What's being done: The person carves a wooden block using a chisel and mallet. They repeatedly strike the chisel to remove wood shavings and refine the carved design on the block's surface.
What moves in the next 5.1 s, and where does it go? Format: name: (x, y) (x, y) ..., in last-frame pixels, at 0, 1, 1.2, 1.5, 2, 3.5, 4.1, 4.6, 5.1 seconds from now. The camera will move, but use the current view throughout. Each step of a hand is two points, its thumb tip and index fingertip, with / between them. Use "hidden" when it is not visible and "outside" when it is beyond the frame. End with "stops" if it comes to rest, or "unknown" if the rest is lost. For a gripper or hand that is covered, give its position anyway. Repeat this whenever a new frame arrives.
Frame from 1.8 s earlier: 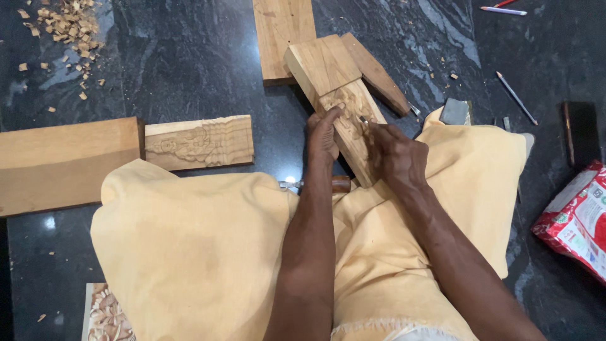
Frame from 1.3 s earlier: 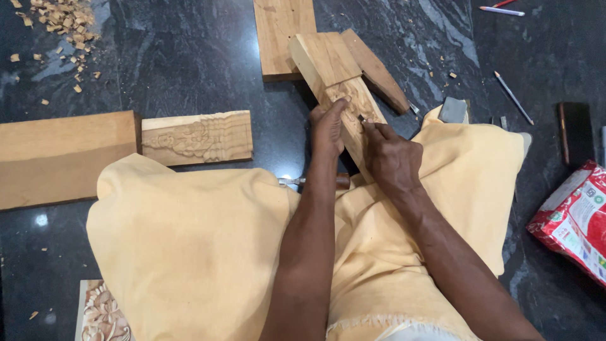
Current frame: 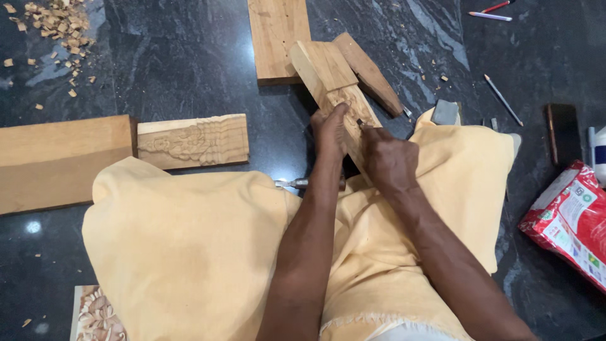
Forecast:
thin chisel with light wooden handle: (365, 128) (365, 127) (366, 126) (363, 123) (393, 128) (389, 123) (361, 139) (350, 136) (347, 132)
left hand: (347, 103)/(344, 97) (349, 105)/(346, 98) (350, 103)/(346, 95) (347, 104)/(345, 99) (344, 105)/(340, 101) (337, 102)/(332, 97) (323, 94)/(326, 97) (319, 93)/(319, 97) (325, 97)/(318, 105)
right hand: (367, 138)/(365, 129) (368, 141)/(364, 125) (366, 137)/(365, 125) (360, 136)/(363, 124) (385, 124)/(381, 113) (384, 124)/(383, 113) (365, 140)/(365, 129) (353, 143)/(345, 130) (351, 144)/(347, 137)

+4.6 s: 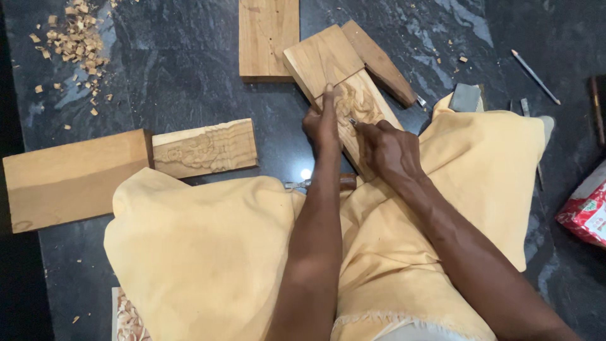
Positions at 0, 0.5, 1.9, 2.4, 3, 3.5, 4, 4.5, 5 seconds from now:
thin chisel with light wooden handle: (363, 130) (360, 126) (362, 128) (359, 129) (360, 139) (358, 130) (384, 122) (357, 130) (356, 131)
left hand: (328, 87)/(330, 90) (335, 90)/(330, 99) (336, 94)/(331, 101) (336, 95)/(333, 111) (334, 95)/(328, 107) stops
right hand: (366, 137)/(357, 124) (364, 139)/(359, 131) (369, 133)/(361, 126) (363, 135)/(358, 131) (362, 139)/(359, 130) (364, 141)/(356, 128) (377, 136)/(373, 119) (366, 142)/(357, 128) (359, 145)/(355, 129)

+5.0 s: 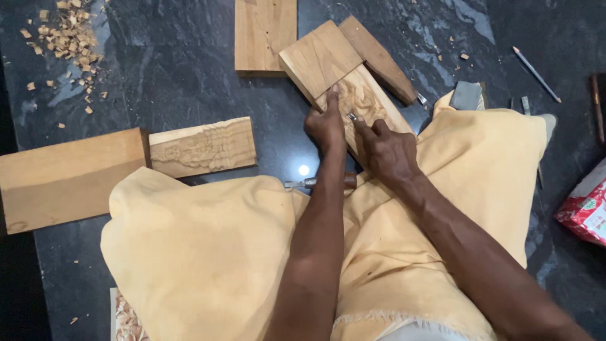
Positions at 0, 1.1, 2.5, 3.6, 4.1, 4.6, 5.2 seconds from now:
thin chisel with light wooden handle: (359, 125) (354, 123) (362, 131) (360, 131) (358, 134) (386, 126) (411, 106)
right hand: (361, 140)/(357, 123) (354, 137)/(357, 130) (364, 135)/(359, 124) (368, 142)/(357, 128) (365, 149)/(356, 128) (392, 135)/(389, 118) (416, 114)/(415, 105)

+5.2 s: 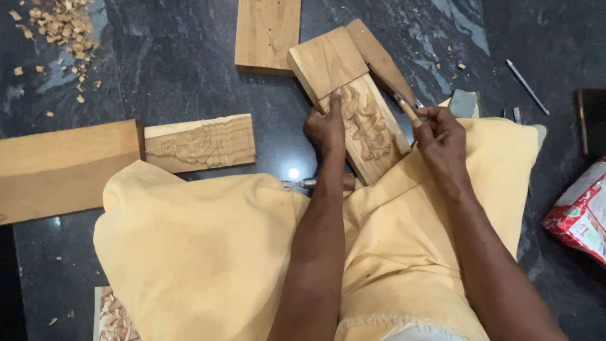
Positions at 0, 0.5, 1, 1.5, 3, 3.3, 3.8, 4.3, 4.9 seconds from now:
thin chisel with light wooden handle: (410, 113) (431, 98) (394, 92) (385, 89) (413, 93) (390, 89) (385, 91) (379, 96) (392, 97)
right hand: (415, 121)/(415, 113) (450, 82)/(441, 91) (386, 90)/(386, 89) (377, 91)/(378, 86) (391, 93)/(396, 92) (373, 100)/(374, 97) (367, 103)/(371, 99) (361, 108)/(373, 105) (374, 104)/(377, 103)

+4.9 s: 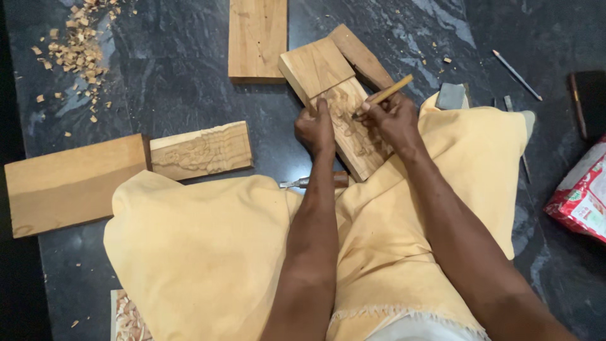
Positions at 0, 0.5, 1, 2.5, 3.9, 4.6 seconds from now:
thin chisel with light wooden handle: (383, 96) (378, 98) (369, 93) (380, 99) (385, 97) (370, 104)
right hand: (365, 103)/(368, 102) (362, 107)/(365, 103) (355, 109)/(360, 108) (366, 99)/(365, 100) (368, 105)/(369, 102) (356, 116)/(363, 117)

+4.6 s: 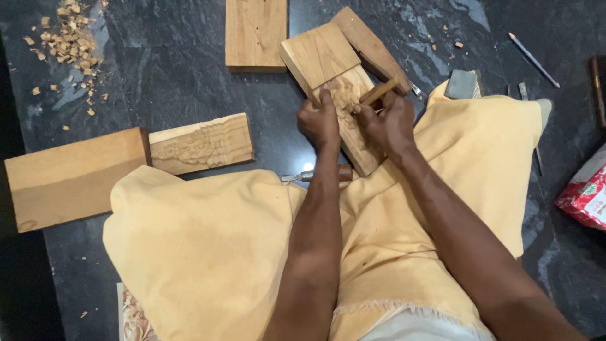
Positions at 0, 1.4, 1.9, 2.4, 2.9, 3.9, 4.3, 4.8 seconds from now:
wooden block with deep relief carving: (341, 94) (343, 94) (327, 100) (328, 86) (320, 89) (324, 105) stops
thin chisel with light wooden handle: (375, 95) (372, 72) (399, 50) (423, 45) (419, 48) (438, 51) (326, 68) (301, 66)
tapered dark wooden mallet: (372, 51) (372, 51) (372, 51) (372, 51) (372, 51) (372, 51) (372, 51) (395, 50)
left hand: (324, 88)/(322, 101) (328, 70)/(327, 74) (332, 72)/(316, 78) (345, 34)/(335, 31) (317, 131)/(290, 74) (328, 171)/(328, 160) (336, 77)/(338, 69) (309, 70)/(307, 60)
right hand: (361, 107)/(368, 108) (354, 79)/(355, 77) (384, 51)/(383, 49) (410, 41)/(407, 42) (408, 42)/(400, 49) (429, 44)/(427, 56) (331, 83)/(334, 70) (394, 80)/(417, 57)

